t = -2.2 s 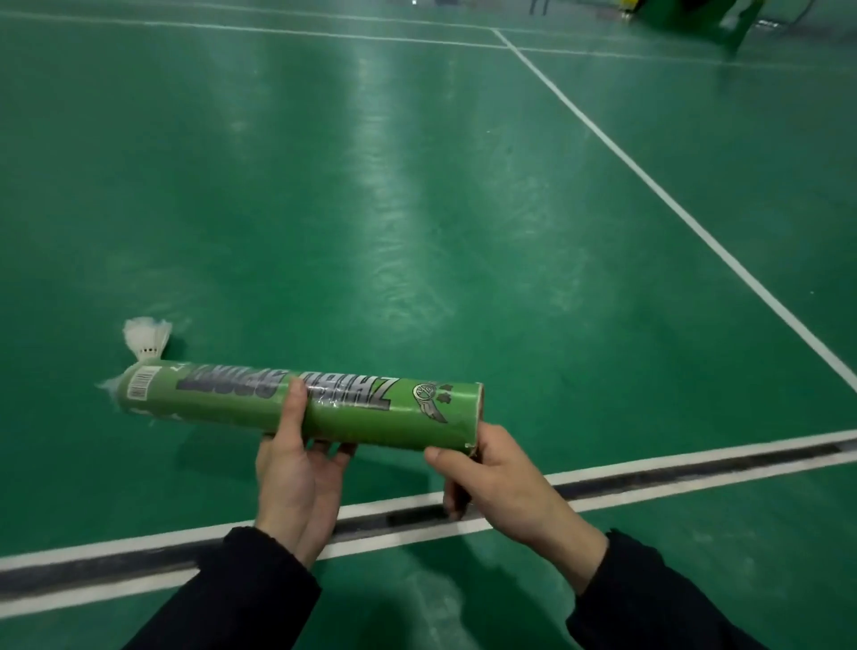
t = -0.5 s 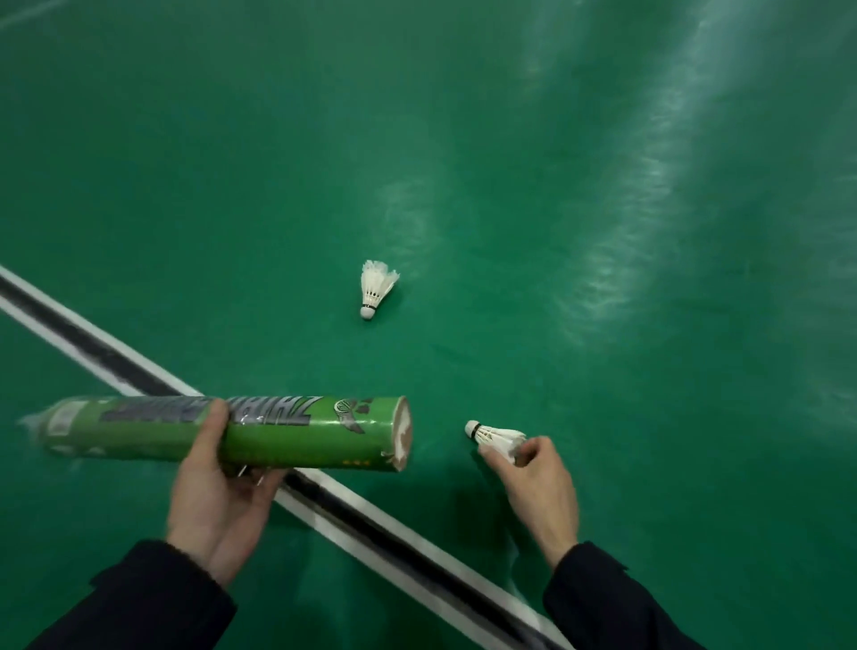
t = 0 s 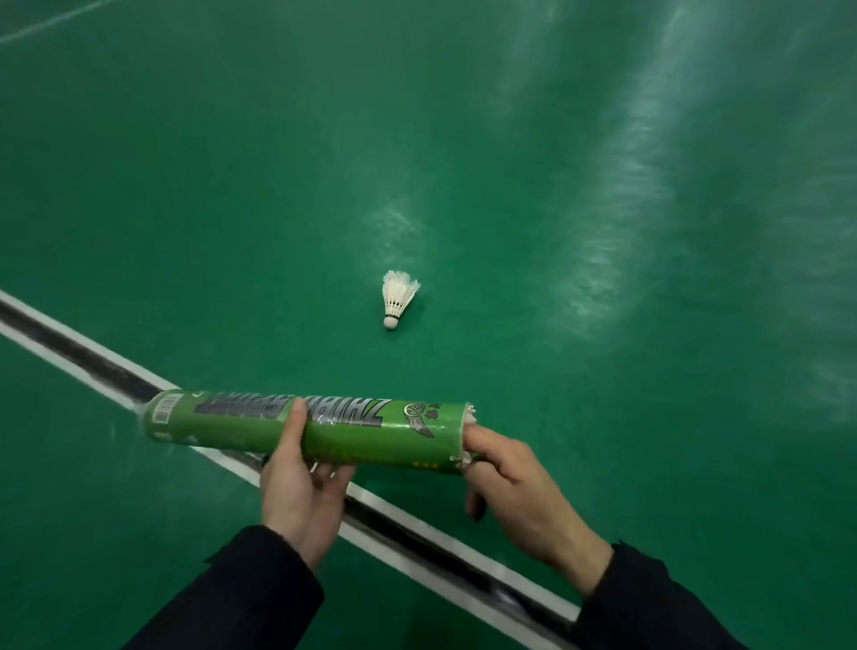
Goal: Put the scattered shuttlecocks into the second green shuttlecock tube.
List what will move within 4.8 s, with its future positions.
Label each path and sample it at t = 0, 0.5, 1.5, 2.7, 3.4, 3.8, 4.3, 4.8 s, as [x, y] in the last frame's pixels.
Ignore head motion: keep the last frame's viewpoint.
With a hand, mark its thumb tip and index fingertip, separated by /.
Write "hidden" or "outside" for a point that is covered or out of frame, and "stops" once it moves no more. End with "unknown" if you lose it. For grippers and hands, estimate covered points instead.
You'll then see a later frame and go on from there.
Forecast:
green shuttlecock tube: [305, 428] [244, 429] [332, 419] [306, 436] [304, 457] [298, 451] [309, 455] [334, 379]
left hand: [304, 402]/[315, 407] [244, 405]/[267, 407] [151, 409]/[192, 405] [143, 431]/[165, 439] [129, 430]/[160, 428] [130, 426]/[153, 435] [135, 410]/[173, 409] [138, 385]/[188, 371]
right hand: [469, 464]/[437, 463] [356, 428]/[347, 417] [443, 410]/[448, 420] [411, 436]/[425, 420] [441, 504]/[426, 463] [407, 468]/[409, 444] [418, 518]/[408, 473] [468, 358]/[458, 358]

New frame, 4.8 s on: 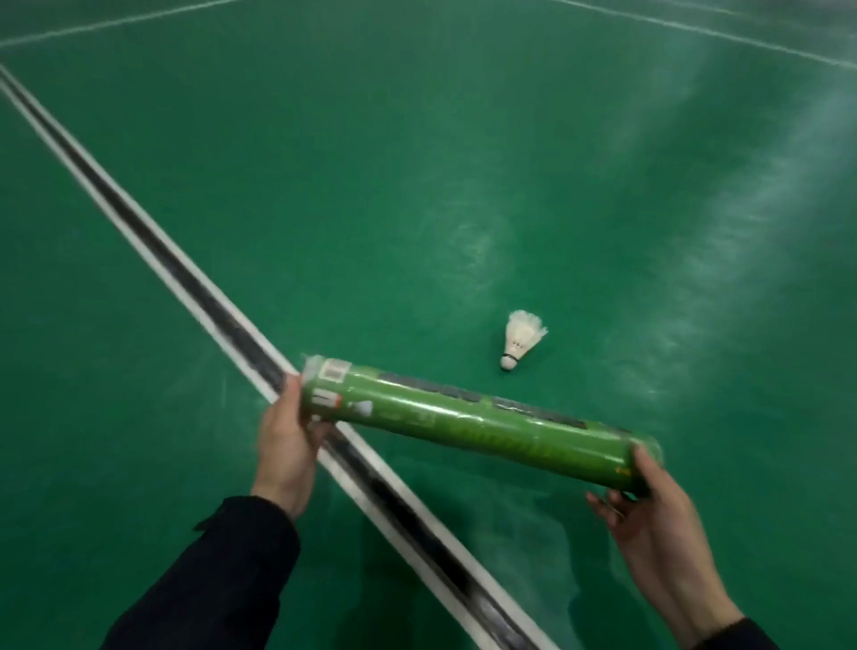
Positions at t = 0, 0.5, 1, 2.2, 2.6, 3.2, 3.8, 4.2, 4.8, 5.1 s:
green shuttlecock tube: [479, 425] [501, 428] [469, 416] [336, 410] [420, 421] [437, 431] [417, 438] [413, 445] [408, 457] [419, 463]
white feather shuttlecock: [521, 338] [521, 338] [521, 338] [559, 359] [605, 437] [668, 452] [639, 445] hidden hidden hidden
left hand: [294, 371]/[342, 371] [314, 372]/[343, 365] [312, 363]/[365, 364] [282, 402]/[309, 406] [350, 402]/[377, 408] [249, 374]/[278, 375] [244, 396]/[254, 395] [241, 395]/[257, 395] [236, 402]/[253, 397] [243, 398]/[258, 401]
right hand: [627, 448]/[612, 443] [661, 467]/[622, 445] [612, 443]/[597, 440] [567, 385]/[568, 375] [598, 485]/[596, 477] [636, 483]/[616, 461] [597, 491]/[587, 466] [612, 489]/[583, 496] [593, 534]/[584, 521] [585, 546]/[577, 514]

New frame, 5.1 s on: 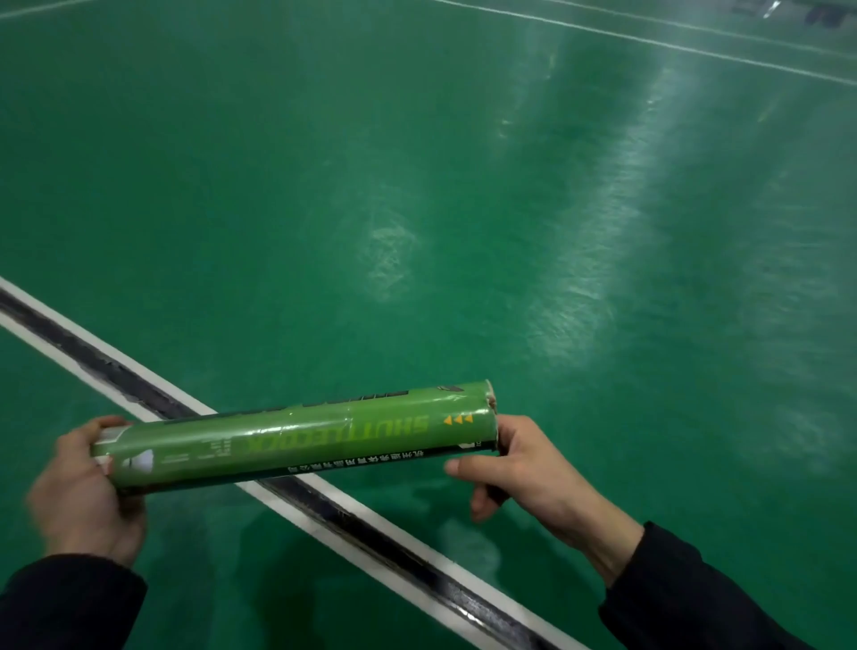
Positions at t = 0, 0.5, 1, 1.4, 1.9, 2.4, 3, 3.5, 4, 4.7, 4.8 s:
green shuttlecock tube: [297, 438] [285, 445] [326, 428] [393, 417] [394, 432] [305, 454] [358, 430] [382, 424] [328, 437] [246, 387] [163, 361]
left hand: [103, 423]/[120, 422] [134, 459]/[155, 454] [152, 432]/[178, 434] [205, 401]/[227, 377] [214, 409]/[239, 401] [104, 432]/[119, 435] [141, 411]/[174, 395] [189, 400]/[200, 377] [161, 427]/[223, 412] [211, 370]/[218, 381] [121, 346]/[138, 357]
right hand: [446, 467]/[437, 443] [431, 435]/[421, 392] [467, 379]/[452, 401] [523, 406]/[520, 418] [527, 413]/[523, 424] [465, 484]/[447, 465] [525, 422]/[507, 413] [544, 431]/[523, 417] [505, 418]/[491, 417] [458, 393]/[450, 401] [433, 364]/[424, 372]

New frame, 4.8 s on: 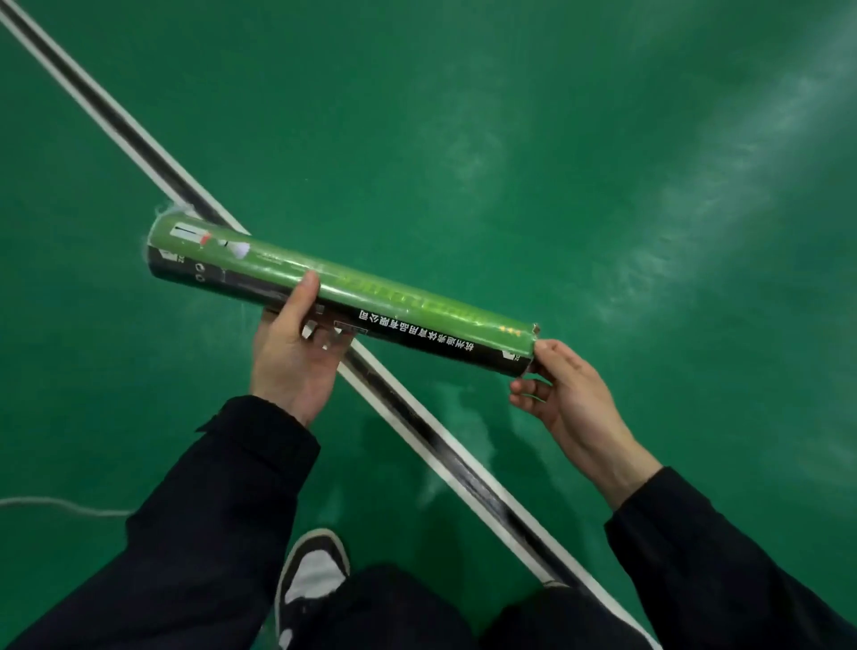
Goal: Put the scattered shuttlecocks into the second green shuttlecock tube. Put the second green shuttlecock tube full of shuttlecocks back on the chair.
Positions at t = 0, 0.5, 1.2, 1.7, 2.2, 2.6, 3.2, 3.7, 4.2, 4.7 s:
green shuttlecock tube: [341, 298] outside hidden hidden hidden hidden hidden hidden hidden hidden
left hand: [318, 282]/[320, 286] outside unknown
right hand: [532, 345]/[524, 351] [306, 196]/[276, 211] unknown

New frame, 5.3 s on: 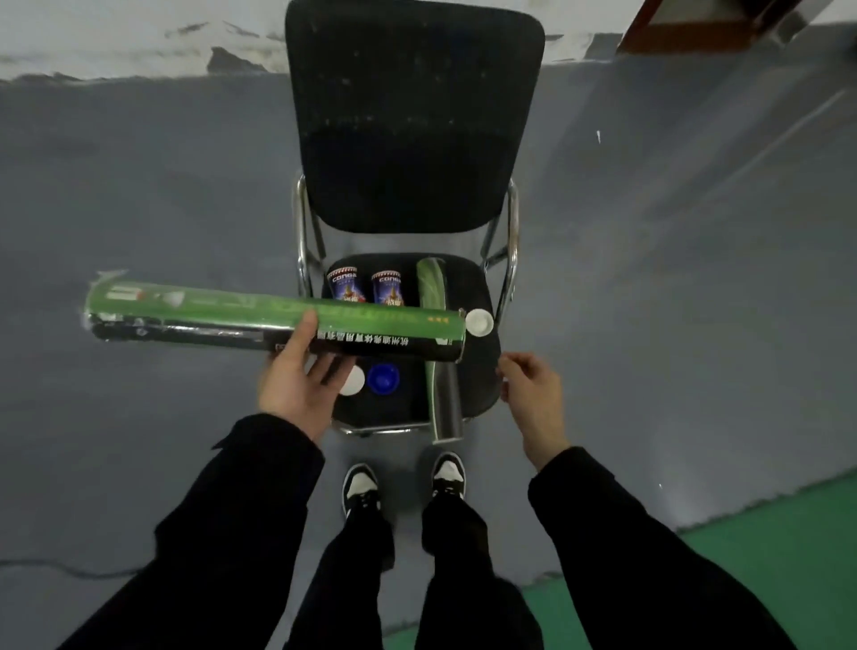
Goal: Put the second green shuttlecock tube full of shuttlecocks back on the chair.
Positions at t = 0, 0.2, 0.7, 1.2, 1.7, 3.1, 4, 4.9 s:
green shuttlecock tube: [274, 323] [282, 317] [308, 318] [338, 305] [347, 298] [364, 320] [496, 352] [466, 333]
white tube cap: [478, 322] [478, 322] [474, 295] [493, 279] [488, 281] [516, 300] hidden hidden
left hand: [318, 317]/[318, 319] [327, 301]/[332, 304] [331, 291]/[346, 295] [366, 279]/[382, 282] [372, 274]/[397, 277] [402, 292]/[401, 304] [411, 307]/[411, 308] [347, 350]/[337, 345]
right hand: [504, 360]/[498, 363] [487, 329]/[484, 329] [476, 308]/[475, 307] [493, 296]/[491, 299] [488, 298]/[489, 307] [513, 286]/[508, 269] [501, 404]/[507, 389] [395, 365]/[390, 350]

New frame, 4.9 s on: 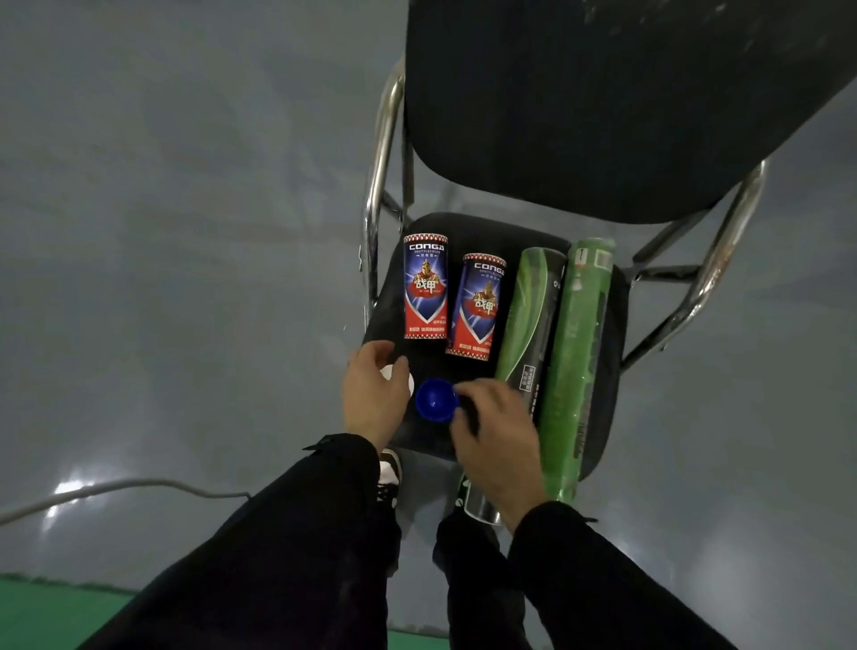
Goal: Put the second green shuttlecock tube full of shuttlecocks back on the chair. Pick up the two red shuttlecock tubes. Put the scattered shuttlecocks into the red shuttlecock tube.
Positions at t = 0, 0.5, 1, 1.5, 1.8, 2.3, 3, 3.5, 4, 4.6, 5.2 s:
red and blue shuttlecock tube: [426, 285] [417, 279] [394, 285] [420, 310] hidden hidden hidden hidden hidden hidden outside
red and blue shuttlecock tube: [477, 306] [477, 306] [467, 307] [560, 346] outside hidden hidden hidden hidden hidden outside
left hand: [400, 356]/[390, 342] [441, 319]/[413, 299] [414, 322]/[390, 303] [468, 371]/[440, 336] unknown
right hand: [458, 409]/[459, 383] [432, 347]/[465, 305] [429, 354]/[460, 304] [524, 419]/[616, 356] unknown

